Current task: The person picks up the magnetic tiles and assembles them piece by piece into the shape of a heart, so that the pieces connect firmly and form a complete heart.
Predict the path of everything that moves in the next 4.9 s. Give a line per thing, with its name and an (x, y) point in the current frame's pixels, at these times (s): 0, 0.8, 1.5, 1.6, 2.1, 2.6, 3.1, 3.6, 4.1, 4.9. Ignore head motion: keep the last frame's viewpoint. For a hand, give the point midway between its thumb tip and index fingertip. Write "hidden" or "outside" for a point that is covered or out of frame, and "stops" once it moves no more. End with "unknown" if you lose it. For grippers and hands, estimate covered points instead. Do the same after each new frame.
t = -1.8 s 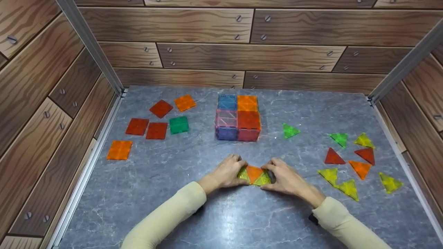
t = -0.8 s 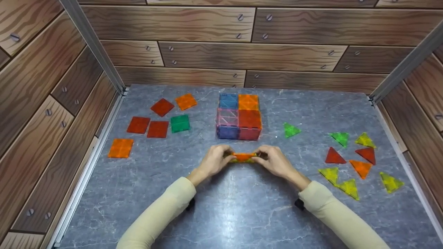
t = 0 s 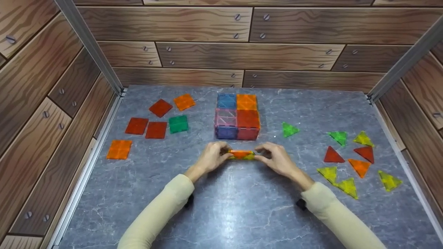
yellow triangle tile: (329, 173) (328, 173) (269, 181) (258, 183) (240, 189) stops
red triangle tile: (333, 156) (333, 156) (333, 156) (333, 156) (333, 156) (333, 156) (333, 156) (332, 156) (318, 164) (287, 201)
left hand: (239, 156) (238, 156) (238, 156) (238, 156) (238, 156) (229, 161) (242, 186) (250, 192) stops
right hand: (261, 157) (328, 174) (273, 184) (263, 185) (245, 192) (280, 175) (320, 160) (330, 158) (318, 164) (278, 191)

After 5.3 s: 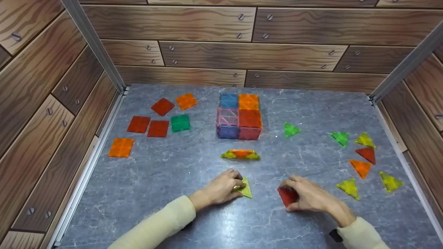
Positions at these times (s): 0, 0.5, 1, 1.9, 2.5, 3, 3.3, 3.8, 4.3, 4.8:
yellow triangle tile: (244, 189) (244, 189) (244, 188) (245, 188) (245, 189) (245, 188) (246, 188) (246, 189) (241, 181) (232, 174)
red triangle tile: (287, 196) (259, 187) (256, 187) (256, 187) (256, 187) (256, 187) (255, 185) (256, 186) (251, 178) (242, 172)
yellow triangle tile: (349, 187) (349, 187) (349, 187) (349, 186) (299, 190) (269, 195) (265, 193) (266, 193) (260, 183) (252, 174)
left hand: (250, 193) (250, 193) (250, 193) (250, 192) (250, 192) (250, 193) (250, 192) (253, 188) (246, 179) (237, 174)
right hand: (285, 199) (258, 190) (260, 188) (341, 185) (299, 191) (269, 197) (266, 192) (270, 193) (266, 182) (258, 177)

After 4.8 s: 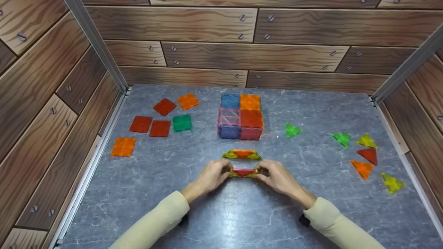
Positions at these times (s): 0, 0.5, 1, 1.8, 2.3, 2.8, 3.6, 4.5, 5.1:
red square tile: (160, 129) (160, 129) (160, 129) (163, 127) (163, 140) (186, 146) (221, 161) stops
left hand: (239, 174) (235, 171) (185, 136) (173, 132) (172, 143) (195, 149) (230, 163) (229, 160) (196, 129)

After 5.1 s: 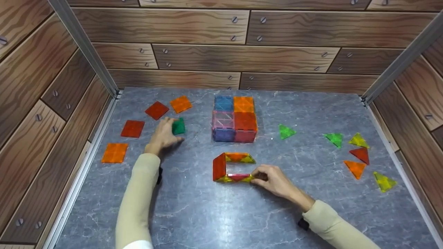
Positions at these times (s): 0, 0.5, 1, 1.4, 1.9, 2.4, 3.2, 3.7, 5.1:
yellow and orange trapezoid of magnetic tiles: (236, 158) (236, 158) (236, 158) (236, 158) (236, 158) (236, 158) (251, 163) stops
green square tile: (178, 127) (178, 127) (188, 138) (220, 151) (238, 163) (235, 164) stops
orange square tile: (115, 153) (115, 153) (115, 153) (115, 153) (115, 153) (115, 153) (115, 153) (115, 153) (138, 146)
left hand: (190, 133) (188, 132) (196, 143) (226, 157) (244, 169) (241, 170) (240, 169) (230, 162) (147, 150)
right hand: (256, 182) (257, 181) (257, 182) (258, 181) (260, 181) (257, 183) (258, 166) stops

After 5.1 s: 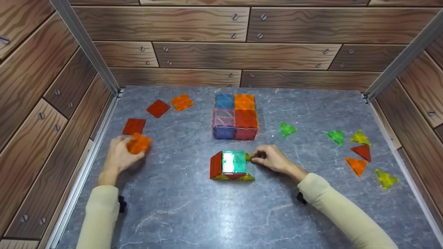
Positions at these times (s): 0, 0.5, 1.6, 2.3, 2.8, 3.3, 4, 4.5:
orange square tile: (139, 144) (198, 147) (242, 161) (250, 165) stops
left hand: (149, 148) (205, 153) (249, 166) (257, 168) (258, 168) (248, 164) (235, 165) (230, 166)

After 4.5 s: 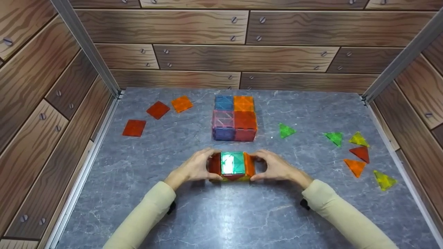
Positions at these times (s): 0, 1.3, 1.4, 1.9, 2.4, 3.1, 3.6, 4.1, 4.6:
yellow and orange trapezoid of magnetic tiles: hidden (237, 155) (238, 155) (239, 152) (237, 145) (236, 138) (232, 136) stops
red square tile: (215, 165) (219, 165) (220, 165) (221, 161) (220, 150) (218, 140) (214, 138) (214, 140) hidden
green square tile: (233, 163) (238, 168) (239, 168) (240, 168) (237, 159) (235, 152) (230, 151) stops
orange square tile: (249, 165) (254, 166) (255, 166) (256, 163) (253, 153) (251, 144) (247, 144) stops
left hand: (229, 167) (230, 162) (230, 163) (232, 160) (231, 150) (229, 141) (225, 138) stops
right hand: (255, 168) (258, 160) (259, 160) (260, 159) (258, 151) (257, 142) (253, 142) (259, 115) (257, 109)

